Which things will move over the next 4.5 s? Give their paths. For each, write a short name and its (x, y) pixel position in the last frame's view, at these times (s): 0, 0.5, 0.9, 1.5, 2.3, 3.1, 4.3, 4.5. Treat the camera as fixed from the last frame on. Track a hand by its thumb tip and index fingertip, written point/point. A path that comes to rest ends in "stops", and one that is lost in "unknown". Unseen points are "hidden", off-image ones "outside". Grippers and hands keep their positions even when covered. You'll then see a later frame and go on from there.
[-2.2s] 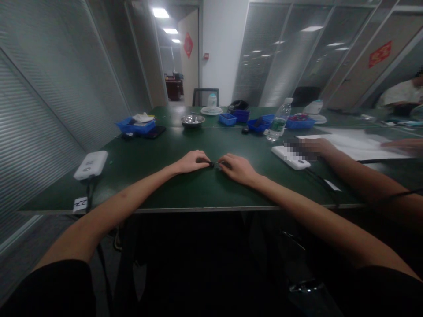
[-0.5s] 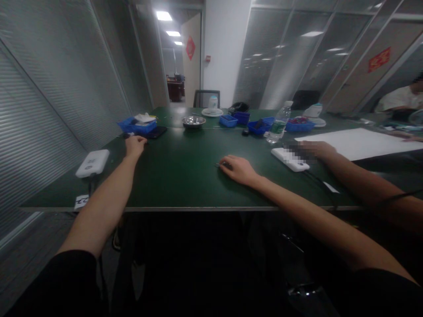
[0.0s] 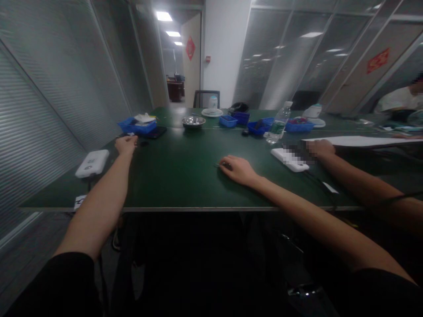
small black cap-like piece: (143, 144) (143, 144) (145, 143) (145, 143) (207, 163) (213, 167) (190, 152) (144, 141)

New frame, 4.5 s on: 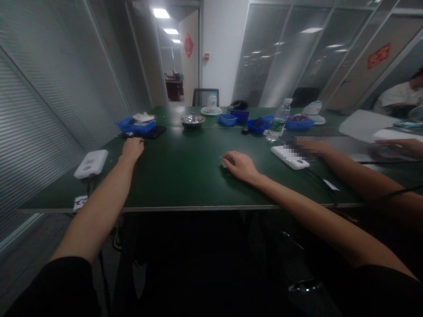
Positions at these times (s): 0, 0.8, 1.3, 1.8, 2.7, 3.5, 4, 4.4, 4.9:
small black cap-like piece: (143, 141) (136, 143) (136, 143) (136, 143) (136, 143) (137, 144) (166, 146) (209, 164) (210, 165)
small metal-tipped USB stick: (224, 158) (224, 159) (224, 159) (224, 159) (224, 159) (225, 159) (223, 160) (218, 164) (220, 165)
left hand: (147, 145)/(147, 143) (131, 143)/(133, 142) (137, 141)/(135, 138) unknown
right hand: (224, 161)/(224, 160) (224, 161)/(224, 161) (224, 161)/(224, 161) (224, 161)/(224, 161) (224, 162)/(224, 161) (224, 162)/(224, 162) (223, 163)/(223, 162) (220, 168)/(217, 164) (222, 169)/(219, 165)

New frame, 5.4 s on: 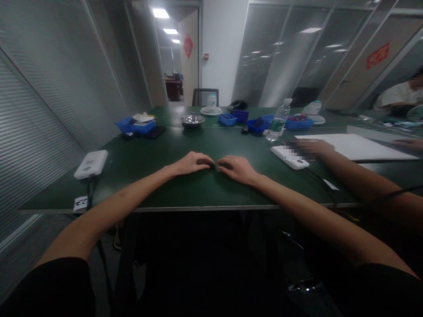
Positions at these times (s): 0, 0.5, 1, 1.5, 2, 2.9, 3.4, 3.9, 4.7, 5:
small black cap-like piece: (213, 166) (204, 161) (157, 144) (142, 143) (153, 145) (175, 149) (210, 164) (211, 165) stops
left hand: (209, 168)/(213, 165) (202, 162)/(204, 159) (157, 145)/(157, 144) (142, 143)/(141, 143) unknown

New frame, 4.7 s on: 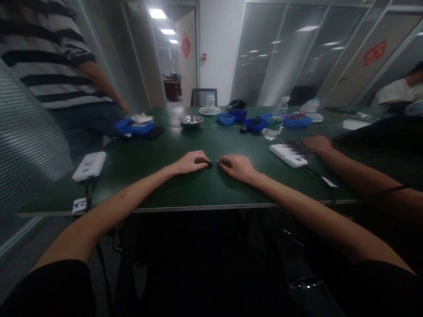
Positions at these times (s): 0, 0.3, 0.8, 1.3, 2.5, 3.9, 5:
small black cap-like piece: (210, 165) (212, 165) (183, 150) (146, 143) (142, 141) stops
left hand: (208, 166)/(210, 164) (209, 166)/(214, 165) (182, 151)/(184, 149) (148, 145)/(147, 142) (143, 142)/(142, 140) stops

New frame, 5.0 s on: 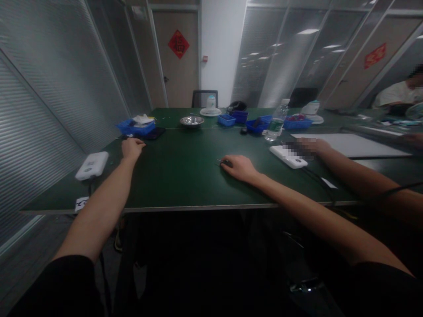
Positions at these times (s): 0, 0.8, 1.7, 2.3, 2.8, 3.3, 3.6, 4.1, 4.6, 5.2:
small black cap-like piece: (144, 144) (202, 161) (210, 165) (212, 168) (213, 169) (208, 164) (182, 150) (149, 144) (145, 143) (144, 143)
left hand: (145, 145)/(143, 143) (200, 163)/(202, 159) (208, 169)/(211, 166) (210, 171)/(214, 168) (212, 173)/(216, 168) (207, 166)/(211, 163) (181, 151)/(184, 148) (150, 147)/(149, 143) (147, 145)/(144, 142) (146, 145)/(145, 143)
right hand: (223, 166)/(222, 163) (220, 166)/(218, 160) (220, 170)/(214, 165) (218, 171)/(215, 166) (218, 170)/(215, 166) (223, 165)/(222, 163) (223, 166)/(224, 166) outside/(267, 306) (249, 268)/(243, 270) (217, 166)/(221, 168)

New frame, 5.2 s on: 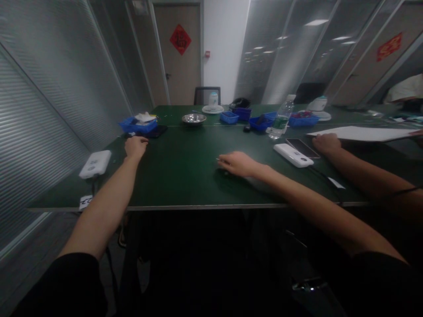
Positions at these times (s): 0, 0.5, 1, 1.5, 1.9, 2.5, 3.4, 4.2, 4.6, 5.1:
small black cap-like piece: (147, 142) (147, 144) (202, 159) (204, 160) (207, 161) (208, 161) (155, 142) (145, 143) stops
small metal-tipped USB stick: (219, 160) (222, 153) (211, 158) (214, 160) (213, 161) (219, 155) stops
left hand: (148, 144)/(147, 141) (148, 146)/(146, 142) (199, 162)/(203, 155) (202, 162)/(205, 157) (204, 165)/(209, 159) (206, 164)/(209, 161) (155, 144)/(155, 140) (144, 147)/(146, 143) stops
right hand: (220, 164)/(224, 167) (222, 158)/(223, 156) (215, 164)/(209, 158) (218, 166)/(212, 161) (217, 166)/(210, 161) (221, 159)/(218, 155) stops

